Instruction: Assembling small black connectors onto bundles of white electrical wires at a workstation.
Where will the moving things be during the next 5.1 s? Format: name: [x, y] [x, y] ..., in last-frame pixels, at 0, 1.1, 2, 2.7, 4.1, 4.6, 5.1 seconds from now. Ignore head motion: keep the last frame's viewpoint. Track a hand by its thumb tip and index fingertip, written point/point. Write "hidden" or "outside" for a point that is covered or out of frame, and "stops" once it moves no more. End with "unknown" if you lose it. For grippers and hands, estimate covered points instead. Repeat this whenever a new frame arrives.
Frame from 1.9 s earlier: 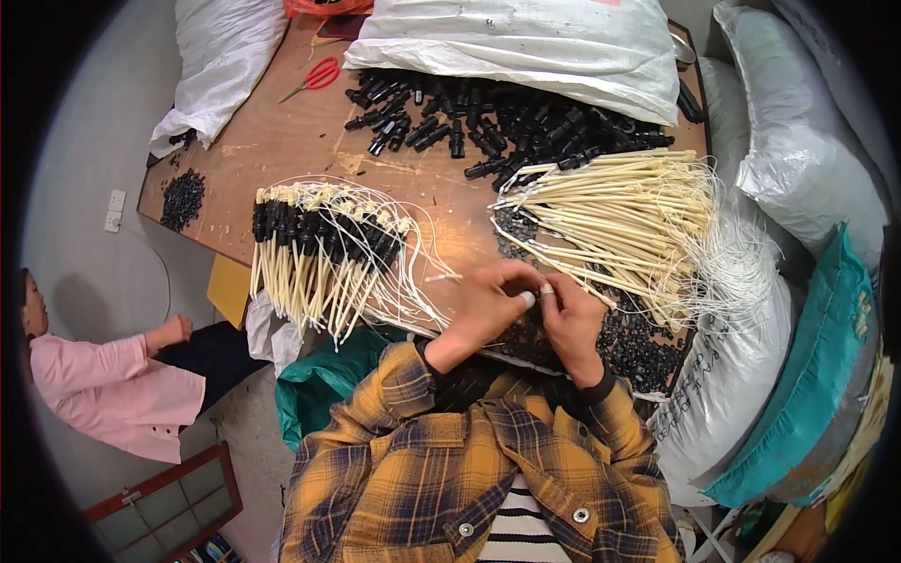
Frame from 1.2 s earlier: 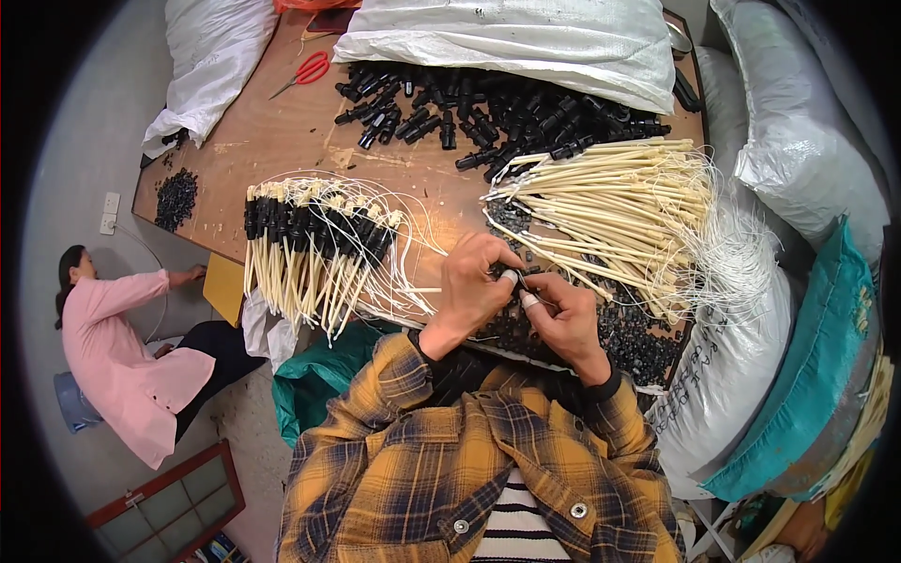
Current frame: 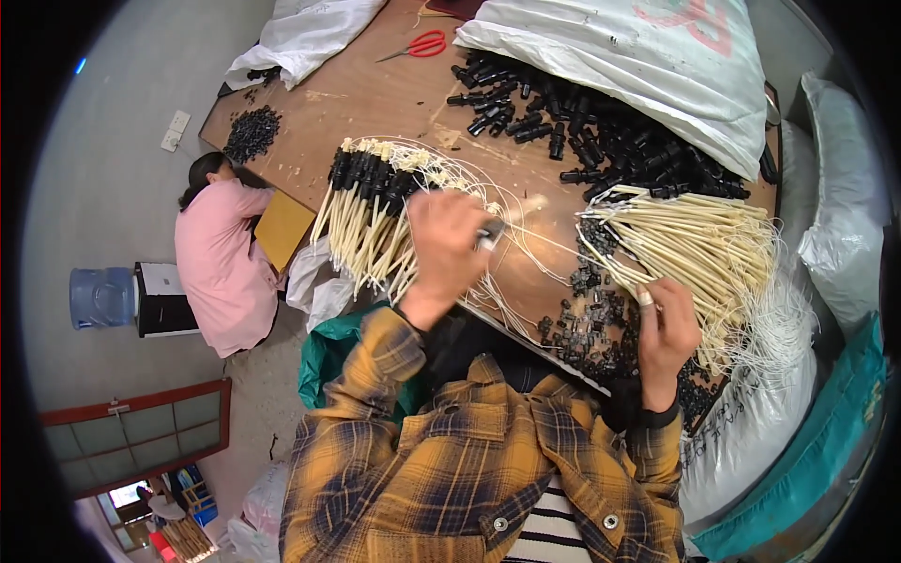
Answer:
cream wired stem with black connector: [490, 231] [456, 231] stops
black connector housing: [580, 176] [564, 248] [573, 279] [578, 307] [599, 308] [591, 297] [593, 291]
cream stem with white wire: [614, 267] [597, 285] [604, 270] [510, 284] [566, 300] [522, 286] [520, 290]
left hand: [488, 228]/[488, 218] [550, 238]/[572, 237] [567, 289]/[581, 276] [568, 309]/[598, 292] [550, 241]/[564, 231] [600, 300]/[611, 285] [602, 296]/[616, 270]
right hand: [632, 295]/[644, 287] [625, 325]/[622, 302] [593, 313]/[598, 300] [595, 316]/[596, 299] [617, 311]/[615, 310] [607, 302]/[602, 299] [608, 299]/[602, 298]

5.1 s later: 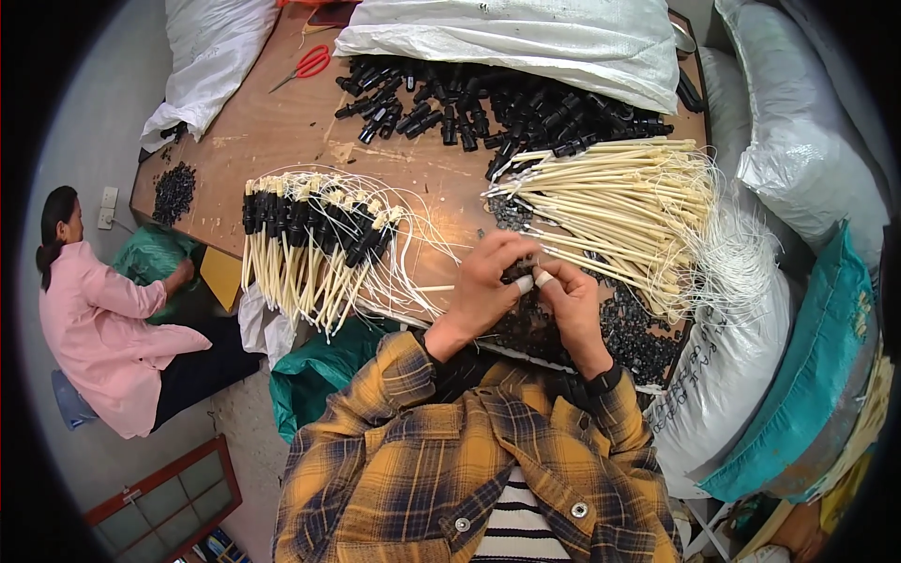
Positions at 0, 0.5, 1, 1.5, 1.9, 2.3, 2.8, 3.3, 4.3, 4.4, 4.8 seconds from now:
black connector housing: [517, 270] [497, 265] [514, 279] [502, 281] [372, 235] [363, 248] stops
cream stem with white wire: [439, 289] [425, 288] [424, 290] [409, 285] [389, 216] hidden hidden hidden hidden hidden hidden
black connector housing: hidden hidden hidden hidden hidden [493, 165] [476, 211] [487, 248] [520, 267] [517, 265] [504, 257]
cream stem with white wire: hidden hidden hidden hidden hidden [570, 255] [549, 241] [519, 265] [566, 263] [543, 259] [531, 237]
left hand: [526, 273]/[533, 244] [507, 271]/[511, 250] [511, 292]/[525, 263] [496, 285]/[504, 274] [374, 239]/[369, 228] [478, 183]/[495, 162] [484, 223]/[481, 206] [480, 245]/[497, 239] [511, 269]/[520, 251] [512, 272]/[524, 252] [503, 268]/[508, 254]
right hand: [534, 275]/[528, 275] [530, 281]/[526, 277] [554, 298]/[539, 271] [518, 287]/[526, 279] [540, 259]/[540, 239] [597, 275]/[600, 263] [584, 269]/[580, 251] [558, 287]/[546, 268] [546, 287]/[548, 282] [524, 298]/[532, 298] [515, 298]/[521, 278]

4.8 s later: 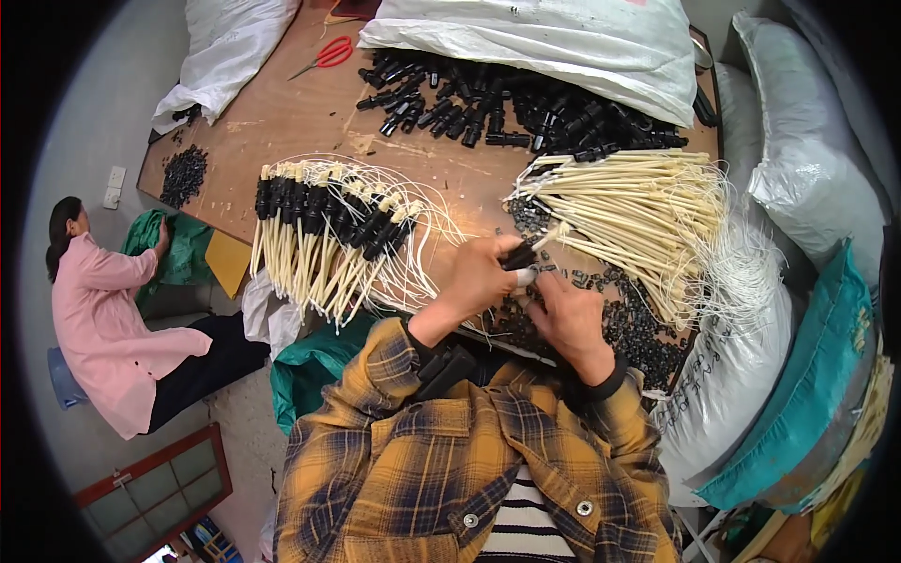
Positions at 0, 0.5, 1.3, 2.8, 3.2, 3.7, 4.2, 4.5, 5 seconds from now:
black connector housing: [518, 258] [511, 267] [517, 302] [516, 276] [517, 278] [551, 293] [537, 283] [367, 233] [378, 245]
cream stem with white wire: [546, 239] [534, 261] [483, 307] [441, 285] [428, 308] [575, 292] [434, 278] [394, 214] hidden
left hand: [517, 268]/[522, 255] [485, 275]/[510, 253] [486, 255]/[497, 247] [518, 275]/[526, 265] [517, 279]/[519, 273] [526, 303]/[554, 275] [508, 290]/[530, 272] [368, 236]/[364, 217] [506, 158]/[514, 141]
right hand: [527, 299]/[535, 280] [543, 285]/[542, 271] [533, 298]/[529, 288] [541, 291]/[544, 279] [541, 311]/[537, 293] [592, 295]/[578, 274] [544, 292]/[554, 280] [565, 264]/[568, 234] [632, 272]/[634, 265]

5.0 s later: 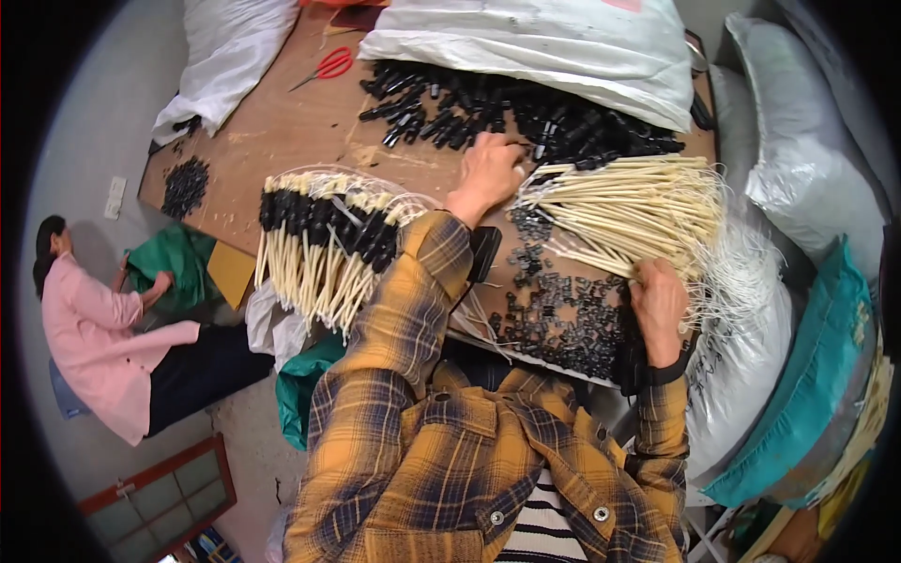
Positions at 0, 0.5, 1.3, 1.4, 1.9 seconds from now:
black connector housing: [512, 149] [510, 218] [507, 248] [532, 262] [526, 271]
cream stem with white wire: [598, 262] [573, 251] [528, 228] [560, 244] [559, 255]
left hand: [519, 167]/[526, 151] [506, 229]/[519, 207] [518, 265]/[518, 254] [531, 275]/[535, 261] [517, 281]/[529, 264]
right hand: [639, 279]/[642, 273] [600, 284]/[593, 265] [574, 311]/[590, 308] [538, 308]/[556, 302] [547, 300]/[550, 287]

